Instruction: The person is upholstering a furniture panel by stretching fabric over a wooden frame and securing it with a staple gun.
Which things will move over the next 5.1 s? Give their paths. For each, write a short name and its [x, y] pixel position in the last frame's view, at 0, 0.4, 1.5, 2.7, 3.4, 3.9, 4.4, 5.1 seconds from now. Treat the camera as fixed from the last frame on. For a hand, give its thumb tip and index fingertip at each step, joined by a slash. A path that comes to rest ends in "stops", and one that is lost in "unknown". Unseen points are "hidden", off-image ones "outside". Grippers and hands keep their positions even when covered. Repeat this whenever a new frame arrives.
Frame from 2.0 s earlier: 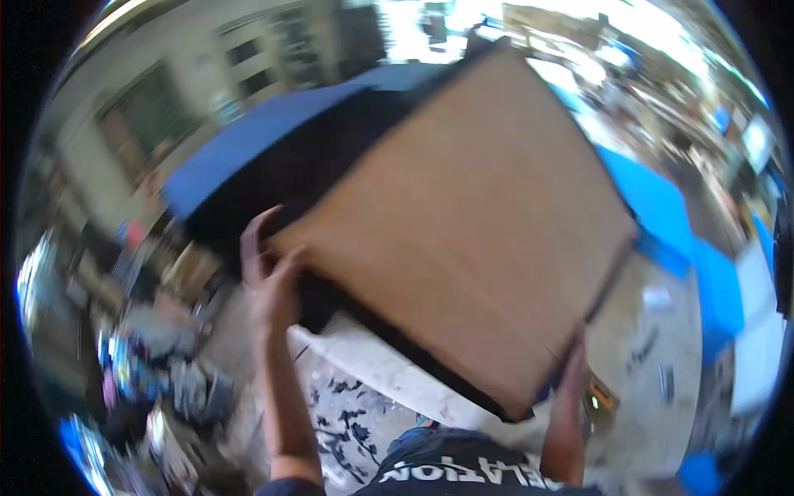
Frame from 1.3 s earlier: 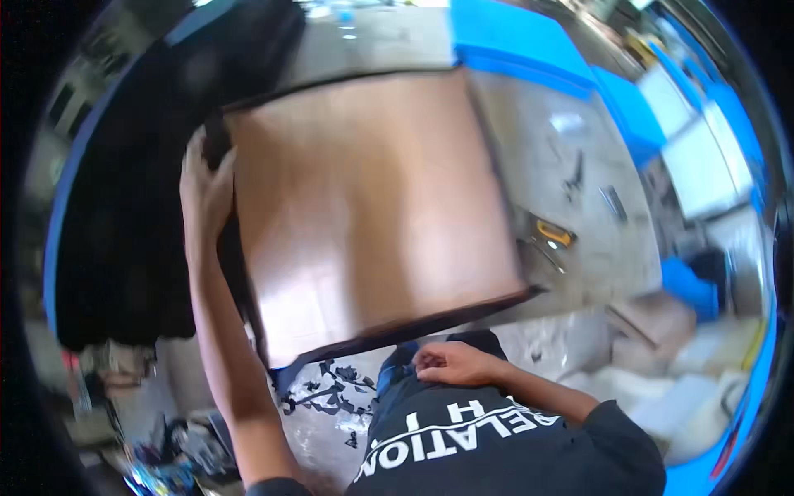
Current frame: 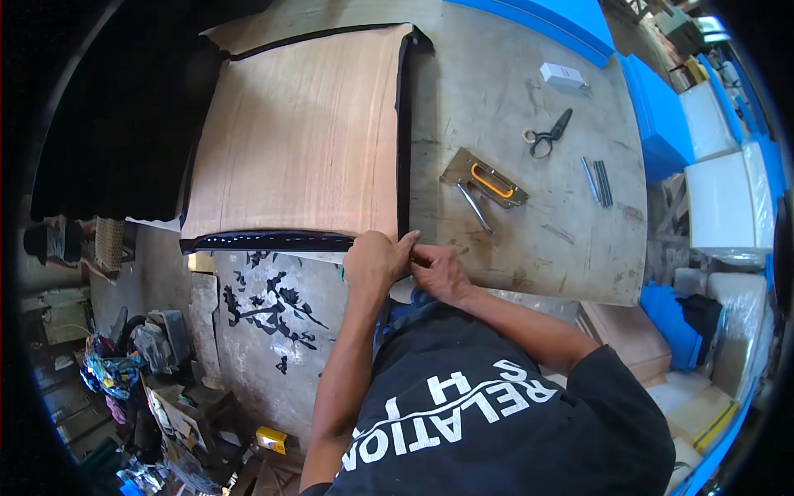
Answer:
metal staple gun with orange grip: [484, 186] [484, 186] [438, 239] [435, 239] [432, 236] [433, 238] [503, 224] [503, 224]
left hand: [414, 235]/[386, 255] [411, 245]/[396, 254] [400, 250]/[397, 270] [401, 254]/[399, 274] [399, 253]/[399, 272] [399, 257]/[400, 275] [397, 259]/[392, 281] [357, 300]/[359, 305]
right hand: [406, 260]/[406, 258] [435, 246]/[436, 241] [450, 246]/[460, 226] [448, 235]/[446, 223] [443, 242]/[449, 226] [438, 251]/[455, 236] [462, 191]/[472, 196] [388, 378]/[372, 372]

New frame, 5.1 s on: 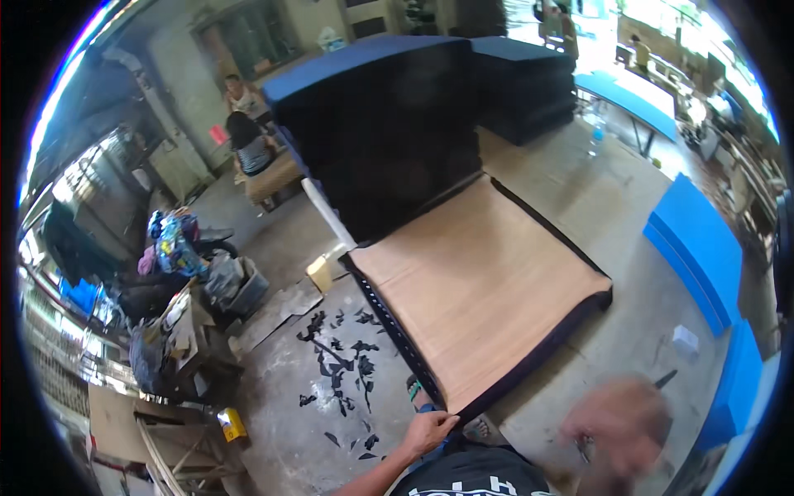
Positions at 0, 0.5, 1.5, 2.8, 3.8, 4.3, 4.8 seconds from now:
large black-handled scissors: [661, 382] [661, 382] [661, 382] [494, 380] [477, 390] [481, 400] [470, 424]
left hand: [457, 417]/[451, 421] [459, 414]/[453, 414] [450, 421]/[446, 419] [453, 422]/[449, 419] [449, 426]/[446, 424] [443, 428]/[441, 426] [432, 427]/[430, 423]

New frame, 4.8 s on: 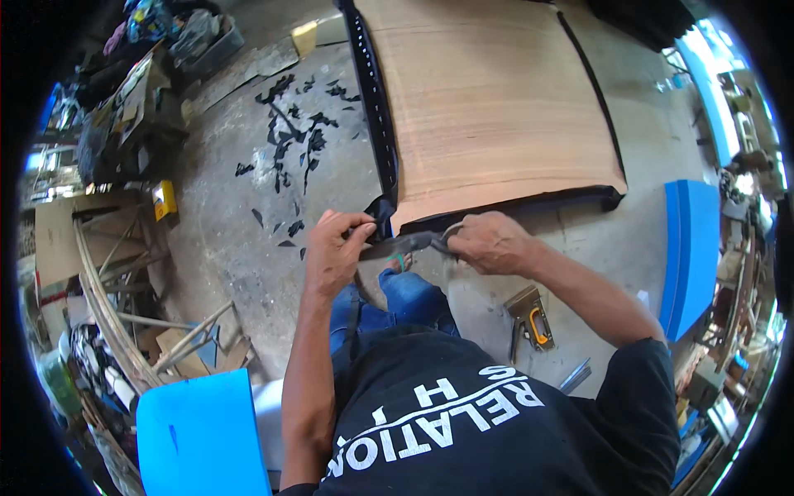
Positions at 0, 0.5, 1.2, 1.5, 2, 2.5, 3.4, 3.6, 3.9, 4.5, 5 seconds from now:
metal staple gun with orange grip: [531, 320] [531, 320] [518, 313] [430, 318] [361, 259] [374, 242] [374, 260] [373, 286] [483, 328] [445, 329] [445, 329]
large black-handled scissors: [416, 243] [577, 279] [570, 270] stops
left hand: [368, 227]/[368, 222] [385, 252]/[385, 230] [377, 240]/[382, 236] [379, 226]/[386, 223] [399, 217]/[391, 217] [402, 222]/[398, 217] [408, 217]/[403, 215] [407, 222]/[403, 218] [396, 225]/[394, 218] [380, 224]/[373, 222] [365, 224]/[363, 194]
right hand: [460, 257]/[463, 249] [558, 278]/[552, 292] [504, 328]/[516, 323] [410, 328]/[428, 319] [362, 241]/[366, 249] [376, 222]/[371, 230] [381, 244]/[384, 249] [381, 275]/[390, 285] [482, 330]/[498, 340] [393, 241]/[398, 254] [401, 229]/[404, 226]

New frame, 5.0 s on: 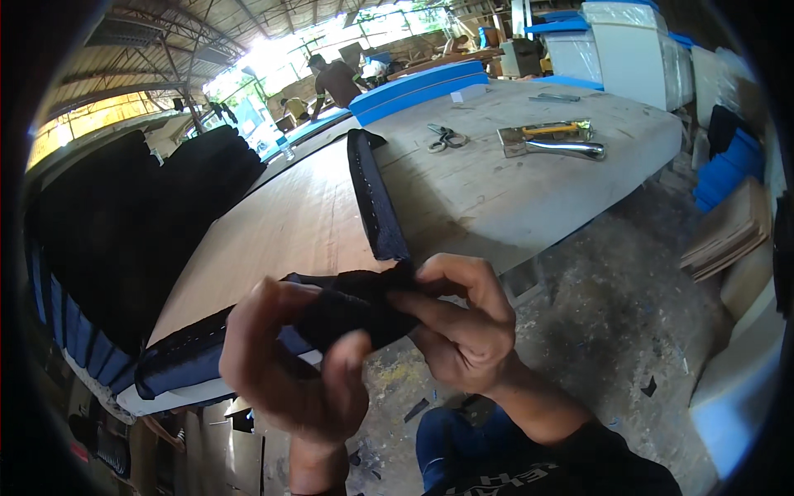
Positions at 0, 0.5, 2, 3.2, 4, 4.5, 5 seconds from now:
metal staple gun with orange grip: [548, 138] [548, 138] [548, 138] [550, 149] [450, 327] [505, 415] [394, 277]
left hand: [370, 342]/[251, 289] [391, 331]/[386, 316] [384, 230]/[378, 218] [399, 293]/[392, 264] [417, 306]/[415, 281] [418, 287]/[412, 275] [340, 310]/[345, 286]
right hand: [424, 318]/[399, 291] [412, 320]/[396, 295] [434, 283]/[439, 283] [574, 179]/[570, 162] [411, 339]/[475, 372] [466, 452]/[528, 463] [366, 267]/[395, 240]

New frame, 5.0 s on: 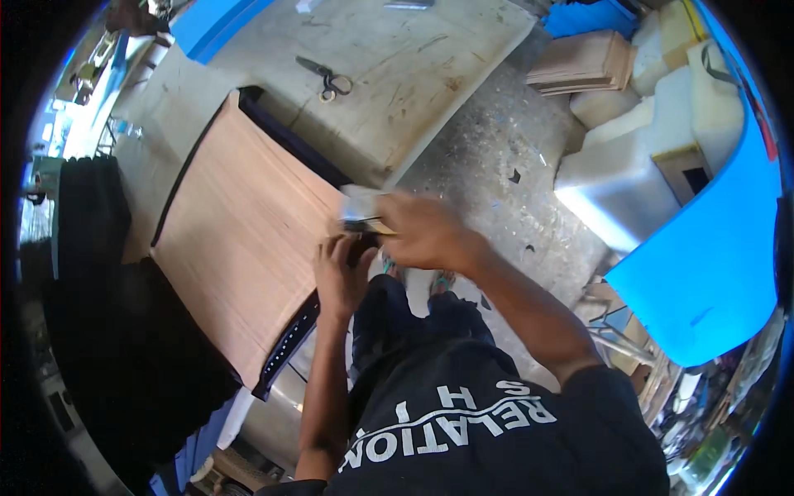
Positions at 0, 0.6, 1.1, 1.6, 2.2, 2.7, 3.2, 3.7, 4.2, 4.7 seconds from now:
metal staple gun with orange grip: [370, 216] [222, 239] [222, 239] [222, 239] [224, 236] [232, 236] [410, 235] [402, 250] [403, 273] [418, 277]
left hand: [364, 248]/[355, 236] [379, 237]/[363, 234] [371, 227]/[360, 228] [375, 231]/[368, 231] [378, 227]/[371, 228] [379, 225]/[368, 226] [378, 229]/[371, 228] [376, 232]/[370, 228] [377, 230]/[371, 226] [382, 224]/[370, 225]
right hand: [388, 236]/[383, 214] [393, 280]/[392, 280] [412, 228]/[392, 221] [383, 184]/[384, 182] [214, 271]/[213, 259] [218, 269]/[219, 256] [399, 253]/[427, 257] [398, 264]/[419, 264] [406, 286]/[424, 286] [419, 297]/[435, 294]

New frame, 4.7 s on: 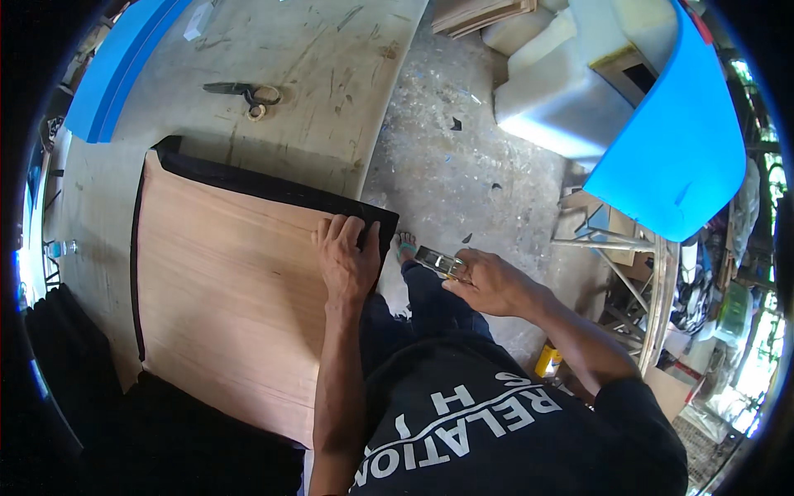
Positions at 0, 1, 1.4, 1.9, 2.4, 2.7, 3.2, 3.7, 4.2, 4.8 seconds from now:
metal staple gun with orange grip: [442, 264] [422, 231] [457, 150] [351, 26] stops
large black-handled scissors: [247, 94] [247, 94] [247, 94] [238, 92] [363, 114] [434, 158] [393, 179] [395, 192] [395, 195] [366, 276]
left hand: [376, 225]/[364, 232] [375, 221]/[367, 229] [380, 218]/[358, 201] [387, 240]/[378, 230] [383, 231]/[374, 219] [378, 235]/[369, 226] [378, 233]/[371, 225] [380, 215]/[376, 213] [373, 204]/[366, 202] [366, 209]/[358, 207]
right hand: [448, 283]/[459, 273] [424, 246]/[443, 235] [454, 161]/[462, 155] [254, 117]/[264, 106] [400, 131]/[403, 128] [480, 150]/[464, 131] [432, 159]/[418, 143] [430, 168]/[418, 150] [431, 175]/[414, 160] [408, 219]/[389, 216]

